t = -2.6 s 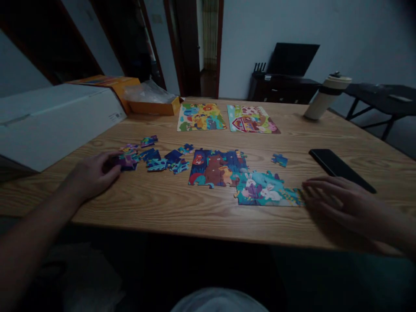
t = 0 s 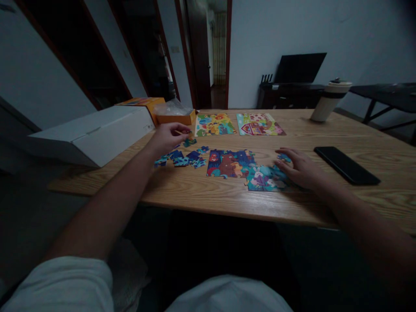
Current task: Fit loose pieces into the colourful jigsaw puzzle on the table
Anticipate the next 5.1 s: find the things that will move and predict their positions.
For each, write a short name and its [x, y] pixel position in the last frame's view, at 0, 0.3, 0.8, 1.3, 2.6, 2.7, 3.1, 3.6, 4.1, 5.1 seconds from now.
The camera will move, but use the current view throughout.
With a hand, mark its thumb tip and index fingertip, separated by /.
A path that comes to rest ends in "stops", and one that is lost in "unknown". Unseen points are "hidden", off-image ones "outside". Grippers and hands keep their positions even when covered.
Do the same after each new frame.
orange and teal puzzle piece: [190, 140] [239, 177] [240, 181] stops
blue and teal knobbed puzzle piece: [203, 150] [203, 150] [203, 150] [203, 150] [203, 150] [203, 150] [203, 150] [203, 150] [205, 148] [224, 182]
left hand: [191, 138]/[190, 133] [240, 173]/[243, 172] [239, 189]/[243, 183] [243, 188]/[242, 183] [243, 189]/[242, 185] [244, 188]/[242, 185] [214, 172]/[218, 167] [193, 163]/[190, 160] [206, 154]/[205, 145] [229, 188]/[222, 181]
right hand: [276, 160]/[274, 152] [276, 161]/[273, 157] [276, 164]/[272, 162] [276, 164]/[271, 162] [273, 165]/[269, 165] [274, 164]/[270, 164] [283, 158]/[282, 156] stops

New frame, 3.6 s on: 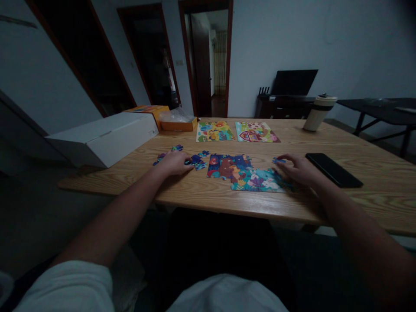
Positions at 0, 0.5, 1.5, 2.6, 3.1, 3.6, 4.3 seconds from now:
blue and teal knobbed puzzle piece: [203, 153] [206, 153] [223, 184] [179, 181] [164, 174] stops
left hand: [194, 166]/[191, 164] [207, 158]/[206, 150] [228, 189]/[221, 183] [179, 186]/[177, 182] [161, 168]/[161, 166] unknown

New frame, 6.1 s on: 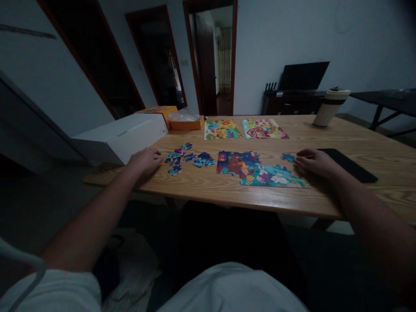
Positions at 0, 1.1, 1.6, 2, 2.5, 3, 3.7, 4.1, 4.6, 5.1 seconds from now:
purple and green puzzle piece: [187, 146] [187, 146] [187, 146] [187, 146] [189, 145] [218, 136] [256, 164] stops
left hand: [166, 158]/[162, 157] [176, 169]/[176, 165] [171, 166]/[170, 163] [182, 151]/[176, 145] [189, 151]/[186, 142] [218, 144]/[218, 140] [254, 168]/[254, 169] stops
right hand: [297, 158]/[297, 159] [287, 159]/[290, 153] [292, 159]/[292, 156] [295, 160]/[293, 156] [294, 160]/[293, 157] [290, 150]/[290, 149] [292, 167]/[288, 165] [291, 164]/[290, 166] [289, 167]/[290, 169] [296, 159]/[292, 158]

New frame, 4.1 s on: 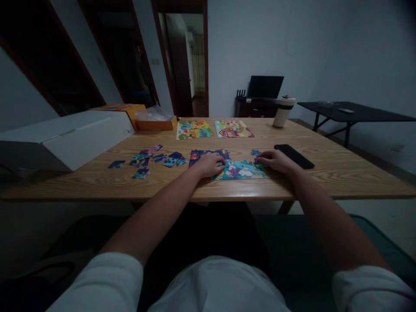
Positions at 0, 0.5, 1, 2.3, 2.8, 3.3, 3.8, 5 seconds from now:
navy patterned puzzle piece: [159, 158] [159, 158] [159, 158] [159, 158] [159, 158] [165, 157] [177, 158] [186, 151]
right hand: [255, 160]/[256, 162] [254, 163]/[255, 165] [259, 155]/[257, 155] [262, 157]/[265, 151] [263, 158]/[266, 151] [264, 158]/[266, 152] [264, 158]/[265, 153] [213, 170]/[208, 160]

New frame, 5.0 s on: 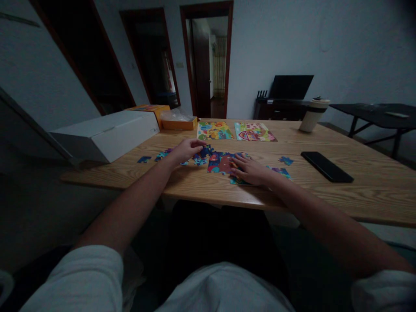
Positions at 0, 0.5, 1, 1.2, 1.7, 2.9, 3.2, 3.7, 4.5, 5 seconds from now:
navy patterned puzzle piece: [207, 151] [208, 152] [225, 151] stops
navy corner puzzle piece: [196, 155] [196, 155] [196, 155] [196, 155] [196, 155] [196, 155] [196, 155] [196, 155] [196, 154] [210, 145]
left hand: [203, 149]/[207, 146] [204, 151]/[208, 148] [222, 149]/[230, 151] [227, 150]/[231, 148] [224, 154]/[227, 154] [225, 155]/[226, 153] [221, 153]/[226, 150] [187, 154]/[190, 151] [191, 159]/[201, 154] [209, 144]/[212, 140]

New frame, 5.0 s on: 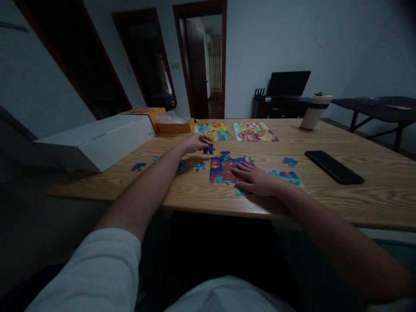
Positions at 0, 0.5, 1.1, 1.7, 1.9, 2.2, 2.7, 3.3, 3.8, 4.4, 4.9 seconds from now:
dark blue puzzle piece with teal patch: [138, 166] [138, 166] [138, 166] [138, 166] [138, 166] [138, 166] [138, 166] [140, 166] [153, 163] [158, 164] [160, 161]
navy corner puzzle piece: [208, 148] [215, 155] stops
left hand: [207, 147]/[210, 143] [215, 153]/[218, 153] [218, 156]/[218, 156] [193, 153]/[195, 147] [175, 171]/[179, 164] [175, 170]/[179, 163] [199, 170]/[202, 164] [151, 170]/[150, 166] [164, 170]/[161, 166] [167, 171]/[164, 161] [168, 167]/[163, 157]
right hand: [234, 184]/[230, 169] [235, 185]/[230, 169] [235, 185]/[230, 169] [239, 170]/[235, 159] [241, 169]/[238, 160] [253, 156]/[252, 145] [270, 142]/[274, 132] [267, 147]/[266, 139] [265, 148]/[265, 141] stops

